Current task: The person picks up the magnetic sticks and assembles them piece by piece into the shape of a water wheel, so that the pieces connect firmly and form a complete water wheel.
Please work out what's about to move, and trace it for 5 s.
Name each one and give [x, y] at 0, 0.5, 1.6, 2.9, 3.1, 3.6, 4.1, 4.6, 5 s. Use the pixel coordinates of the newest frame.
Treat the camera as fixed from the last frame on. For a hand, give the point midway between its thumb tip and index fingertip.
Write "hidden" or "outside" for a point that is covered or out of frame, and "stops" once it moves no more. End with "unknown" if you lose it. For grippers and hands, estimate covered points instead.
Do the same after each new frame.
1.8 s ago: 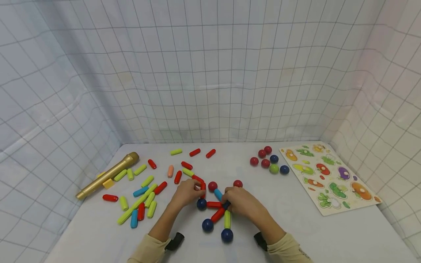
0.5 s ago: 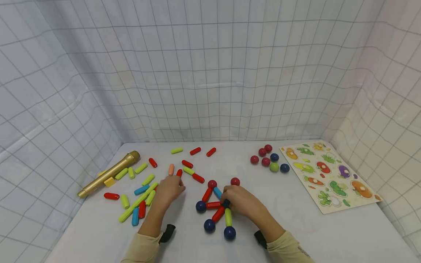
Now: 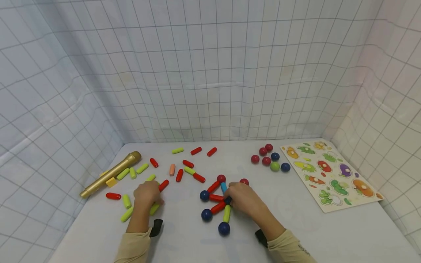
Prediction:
red magnetic stick: [213, 187] [220, 183] [220, 183] [220, 183] [220, 183] [220, 183] [223, 182] [232, 181] [234, 182]
lime green magnetic stick: [155, 209] [164, 201] [204, 193] [205, 198] [206, 198] [205, 197] [207, 195] [212, 188] [214, 186]
left hand: [153, 199] [161, 191] [198, 187] [201, 195] [201, 195] [182, 190] [154, 193] [155, 187] [158, 188]

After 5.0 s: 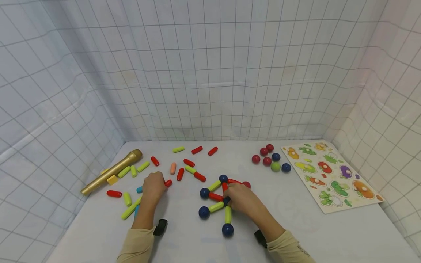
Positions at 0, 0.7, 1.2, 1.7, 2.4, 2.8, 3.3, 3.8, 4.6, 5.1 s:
lime green magnetic stick: [214, 186] [218, 184] [223, 182] [224, 181] [223, 183] [222, 183] [222, 183] [230, 181] [238, 181] [238, 181]
red magnetic stick: [168, 183] [202, 188] [204, 188] [206, 192] [207, 196] [207, 196] [207, 196] [211, 189] [220, 182] [221, 182]
lime green magnetic stick: [160, 193] [160, 193] [160, 193] [160, 193] [160, 193] [160, 193] [160, 193] [164, 193] [167, 192] [196, 184]
left hand: [159, 187] [195, 187] [198, 186] [201, 190] [203, 195] [202, 194] [199, 193] [163, 188] [157, 190] [188, 182]

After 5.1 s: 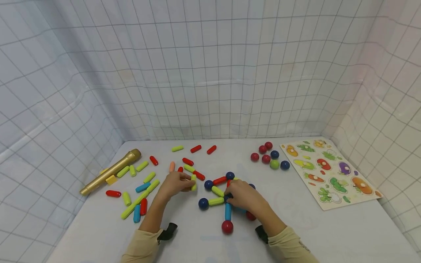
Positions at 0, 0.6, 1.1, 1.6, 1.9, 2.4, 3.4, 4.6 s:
lime green magnetic stick: [194, 183] [204, 190] [206, 194] stops
lime green magnetic stick: [128, 212] [128, 212] [128, 212] [128, 212] [128, 212] [128, 212] hidden [154, 174]
left hand: [187, 181] [198, 188] [199, 193] [201, 196] [201, 195] [178, 190] [139, 192] [149, 167]

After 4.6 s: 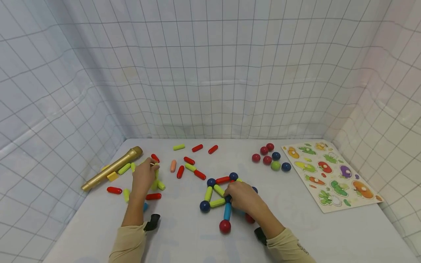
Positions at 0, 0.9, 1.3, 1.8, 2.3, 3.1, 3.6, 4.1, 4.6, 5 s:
red magnetic stick: hidden hidden hidden [241, 220] [235, 223] [234, 224] [234, 224] [234, 223] [225, 222] [224, 220]
lime green magnetic stick: [239, 180] [240, 180] hidden hidden hidden hidden hidden hidden [245, 216] [245, 217]
red magnetic stick: [222, 180] [223, 180] [229, 179] [237, 180] hidden hidden [236, 182] hidden hidden hidden
lime green magnetic stick: [209, 194] [209, 193] [212, 188] [219, 181] [222, 181] [218, 181] [218, 182] [221, 181] [231, 179] [234, 179]
lime green magnetic stick: [156, 172] [171, 173] [195, 186] [202, 192] [205, 195] [204, 198] [204, 196] [206, 194] [213, 185] [215, 183]
red magnetic stick: [153, 197] [153, 197] [153, 197] [153, 197] [153, 197] [153, 197] [154, 196] [154, 196] [154, 196] [171, 185]
left hand: [151, 165] [166, 165] [191, 178] [197, 184] [201, 189] [199, 192] [158, 190] [158, 190] [146, 195] [168, 184]

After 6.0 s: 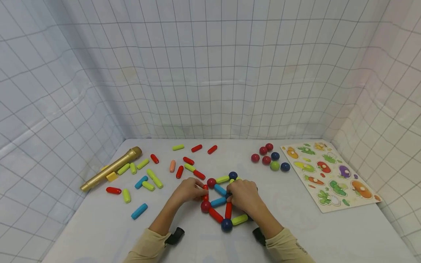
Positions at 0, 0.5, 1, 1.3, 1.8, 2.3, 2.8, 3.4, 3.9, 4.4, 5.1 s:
magnetic stick-and-ball wheel: [230, 197] [229, 197] [228, 198] [226, 198] [221, 198] stops
lime green magnetic stick: [222, 179] [222, 179] [219, 179] [218, 180] [210, 182] [210, 182] [210, 182] [210, 182] [210, 182] [209, 183] [206, 185]
red magnetic stick: [206, 193] [206, 195] [206, 196] [204, 197] [200, 200] [199, 202] stops
red magnetic stick: [180, 172] [180, 172] [180, 172] [180, 172] [180, 172] [186, 171] [192, 170] [221, 188] [221, 190] stops
left hand: [200, 191] [201, 193] [202, 194] [199, 194] [178, 187] [176, 170] [185, 173] [215, 190] [197, 182] [193, 188] [192, 190]

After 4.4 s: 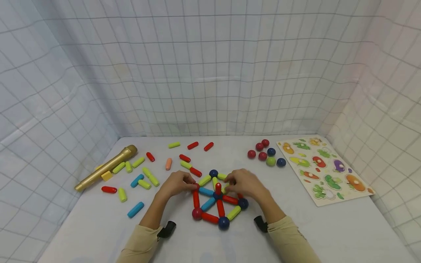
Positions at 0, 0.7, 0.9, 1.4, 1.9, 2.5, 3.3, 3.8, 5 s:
dark blue magnetic ball: [281, 162] [280, 163] [280, 163] [234, 166] [217, 181] stops
red magnetic stick: [195, 172] [195, 172] [195, 172] [195, 172] [195, 172] [195, 172] [202, 165] [212, 164] [217, 166]
left hand: [189, 186] [188, 188] [188, 188] [188, 187] [188, 188] [187, 176] [196, 165] [204, 162] [139, 201]

